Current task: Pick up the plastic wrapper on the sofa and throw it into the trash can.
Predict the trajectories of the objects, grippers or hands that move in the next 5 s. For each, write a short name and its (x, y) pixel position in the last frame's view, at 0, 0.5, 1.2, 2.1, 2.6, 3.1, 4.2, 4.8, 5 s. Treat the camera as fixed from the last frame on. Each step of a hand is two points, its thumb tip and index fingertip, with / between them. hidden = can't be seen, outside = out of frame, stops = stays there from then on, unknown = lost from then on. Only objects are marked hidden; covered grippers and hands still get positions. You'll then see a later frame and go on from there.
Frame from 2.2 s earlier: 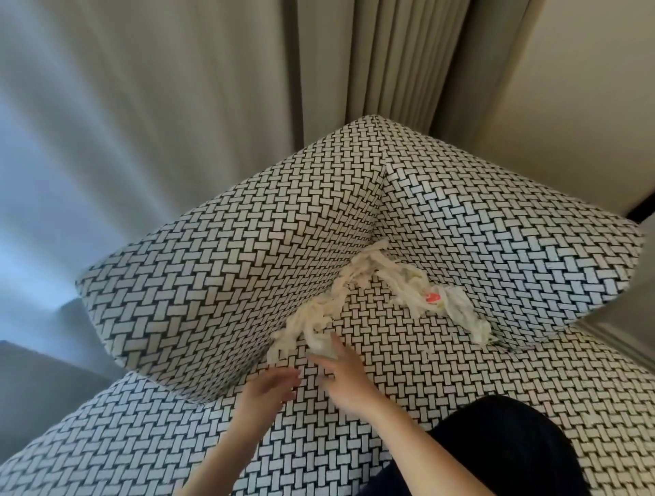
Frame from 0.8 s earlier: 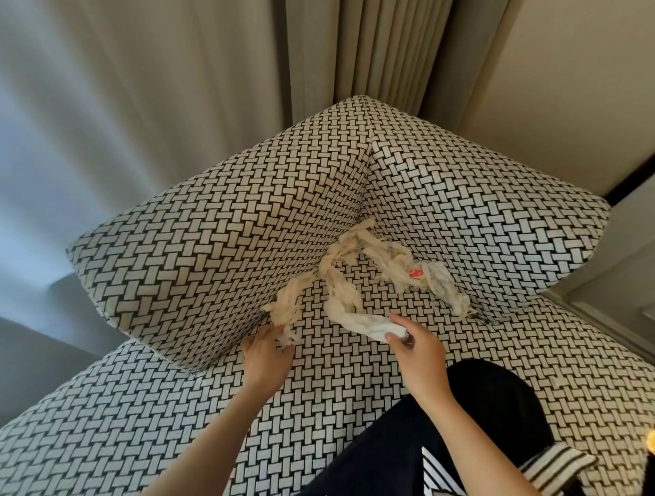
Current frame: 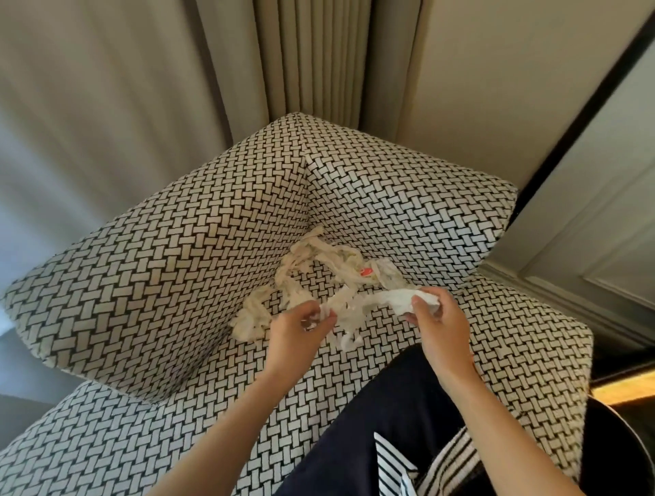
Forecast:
long white tissue piece: (399, 300) (605, 339) outside hidden hidden hidden hidden hidden hidden
ragged tissue scrap: (345, 310) (547, 324) outside hidden hidden hidden hidden hidden hidden
thin tissue shred: hidden hidden (466, 361) (466, 361) (466, 361) (451, 352) (639, 422) hidden hidden
left hand: (336, 314)/(335, 323) (534, 321)/(520, 327) outside (560, 364)/(562, 360) (447, 323)/(446, 323) (454, 332)/(451, 338) outside (545, 329)/(557, 330) (459, 298)/(471, 298)
right hand: (413, 297)/(413, 288) (628, 342)/(621, 322) outside (654, 415)/(647, 404) (500, 352)/(482, 347) (487, 346)/(472, 345) outside outside (601, 325)/(587, 316)

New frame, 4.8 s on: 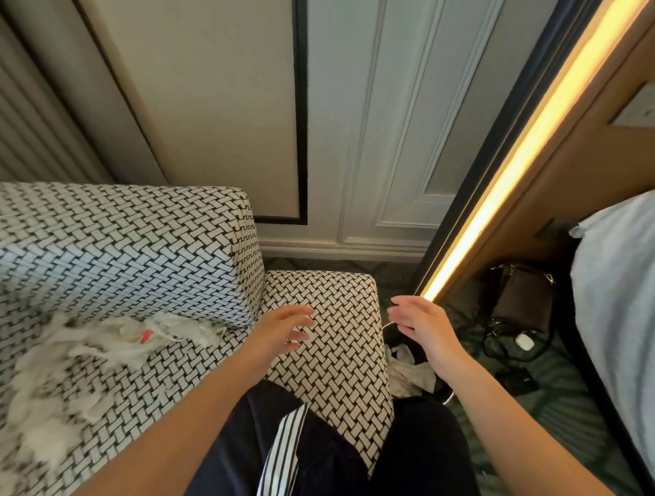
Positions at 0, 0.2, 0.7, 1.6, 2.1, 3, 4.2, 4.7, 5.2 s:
crumpled white tissue: (53, 435) (53, 435) (53, 435) (68, 416) (60, 416) (306, 301) (440, 322) hidden hidden
small torn tissue: hidden hidden outside outside outside (256, 332) hidden hidden hidden
left hand: (305, 315)/(315, 310) (216, 332)/(229, 324) outside outside outside/(3, 480) (257, 360)/(247, 342) (399, 326)/(404, 323) (372, 315)/(377, 310) (198, 334)/(209, 326)
right hand: (396, 303)/(388, 297) (326, 297)/(318, 293) (81, 387)/(70, 392) (72, 435)/(69, 437) (68, 427)/(63, 443) (301, 332)/(295, 323) (431, 331)/(425, 317) (429, 317)/(423, 308) (264, 319)/(255, 312)

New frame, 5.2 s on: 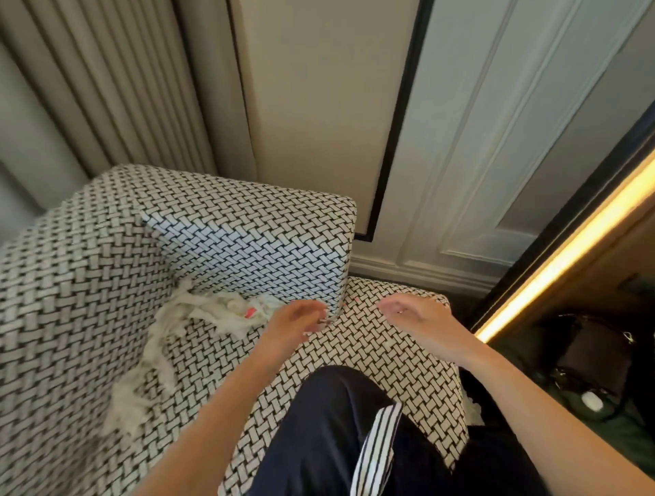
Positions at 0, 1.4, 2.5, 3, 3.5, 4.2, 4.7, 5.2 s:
large crumpled tissue: (128, 404) (128, 402) (153, 362) (158, 357) (165, 353) (182, 384) (180, 409) (173, 419)
folded white tissue scrap: hidden hidden hidden hidden hidden (194, 374) (213, 390) (232, 386)
left hand: (320, 312)/(328, 307) (117, 431)/(103, 402) (160, 357)/(146, 345) (142, 334)/(160, 327) (149, 333)/(167, 325) (182, 364)/(194, 346) (181, 419)/(193, 383) (169, 418)/(147, 388)
right hand: (380, 309)/(369, 301) (176, 397)/(164, 374) (168, 380)/(160, 352) (174, 379)/(170, 350) (181, 375)/(175, 347) (186, 381)/(179, 366) (216, 386)/(211, 366) (236, 366)/(230, 360)

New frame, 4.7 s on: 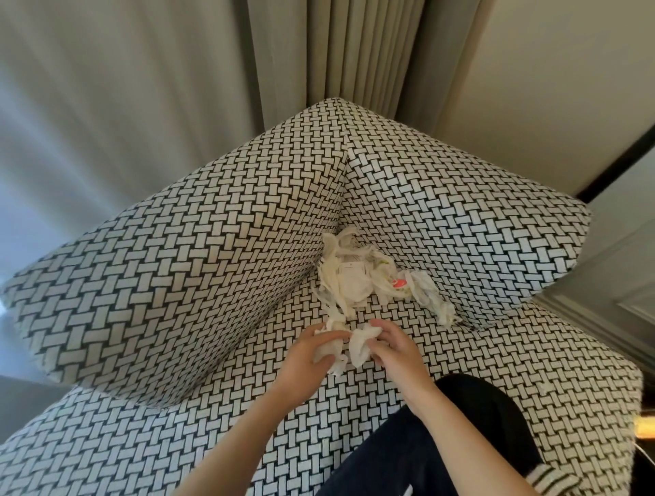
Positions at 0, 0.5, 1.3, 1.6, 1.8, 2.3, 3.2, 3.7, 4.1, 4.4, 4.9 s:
large crumpled tissue: (331, 345) (328, 353) (590, 353) outside outside outside hidden hidden hidden hidden hidden
folded white tissue scrap: (361, 344) (389, 352) (586, 408) outside outside outside hidden hidden hidden hidden hidden
left hand: (331, 355)/(353, 330) (328, 351)/(321, 316) (590, 371)/(598, 328) outside outside outside outside (579, 375)/(591, 382) (432, 311)/(452, 314) (338, 310)/(334, 291) (323, 346)/(324, 322)
right hand: (366, 341)/(365, 321) (400, 336)/(393, 327) (601, 388)/(587, 374) outside outside outside outside outside (550, 349)/(530, 337) (440, 306)/(427, 299) (354, 344)/(349, 327)

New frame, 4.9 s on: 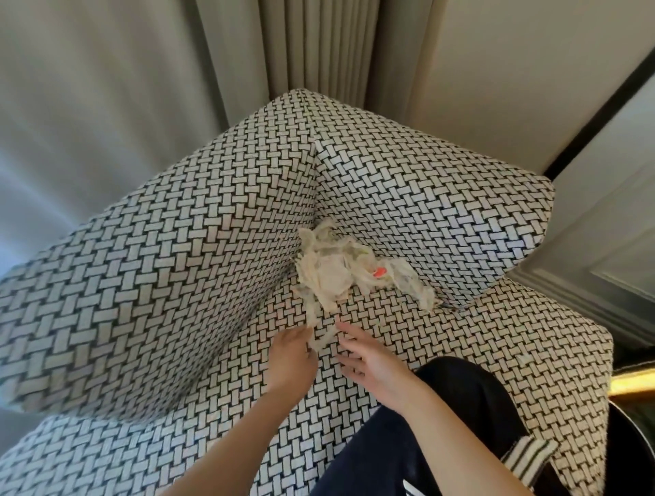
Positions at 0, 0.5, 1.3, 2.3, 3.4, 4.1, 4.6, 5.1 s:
narrow tissue strip: (323, 339) (350, 344) (362, 336) (522, 335) outside hidden hidden hidden
torn white tissue: (330, 278) (330, 278) (310, 321) (445, 314) outside hidden hidden hidden
left hand: (308, 343)/(308, 319) (338, 355)/(356, 338) (312, 354)/(319, 341) (435, 318)/(453, 292) outside outside/(642, 396) (540, 331)/(550, 334) (344, 333)/(349, 325)
right hand: (337, 339)/(332, 321) (353, 330)/(344, 328) (373, 325)/(361, 319) (520, 355)/(511, 323) outside outside outside (454, 316)/(446, 309)

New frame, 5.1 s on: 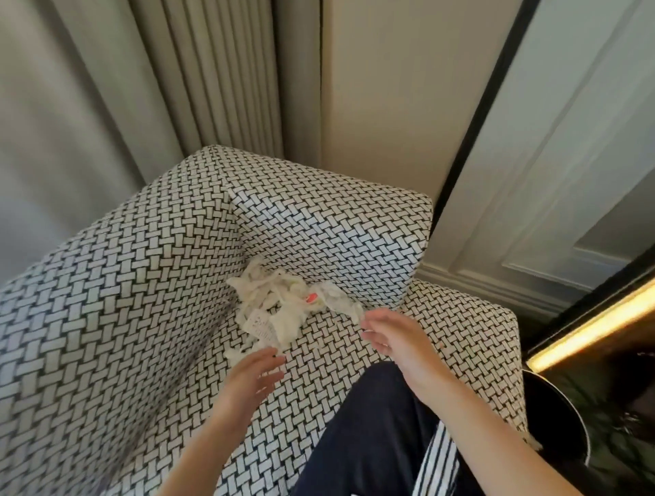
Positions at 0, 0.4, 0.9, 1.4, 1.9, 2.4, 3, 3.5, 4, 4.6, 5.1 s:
white tissue wad: (248, 383) (248, 383) (246, 361) (272, 387) (286, 369) (311, 347) (310, 349) (313, 350) (339, 339) (571, 370) (613, 422)
twisted tissue scrap: (237, 357) (237, 357) (237, 357) (237, 357) (237, 357) (237, 357) (255, 352) (274, 377) (292, 351) (541, 336) (610, 376)
printed white wrapper: (262, 326) (262, 326) (262, 326) (278, 359) stops
left hand: (275, 360)/(281, 351) (246, 395)/(200, 368) (248, 365)/(252, 353) (285, 390)/(285, 385) (292, 383)/(289, 348) (261, 387)/(250, 348) (247, 387)/(257, 363) (256, 376)/(261, 366) (281, 370)/(279, 358) (528, 353)/(519, 337) (589, 379)/(577, 361)
right hand: (365, 321)/(358, 317) (294, 358)/(289, 354) (297, 365)/(290, 360) (275, 387)/(274, 361) (276, 380)/(276, 366) (303, 353)/(300, 341) (304, 353)/(300, 341) (306, 353)/(303, 340) (331, 341)/(327, 329) (558, 371)/(550, 362) (607, 420)/(600, 416)

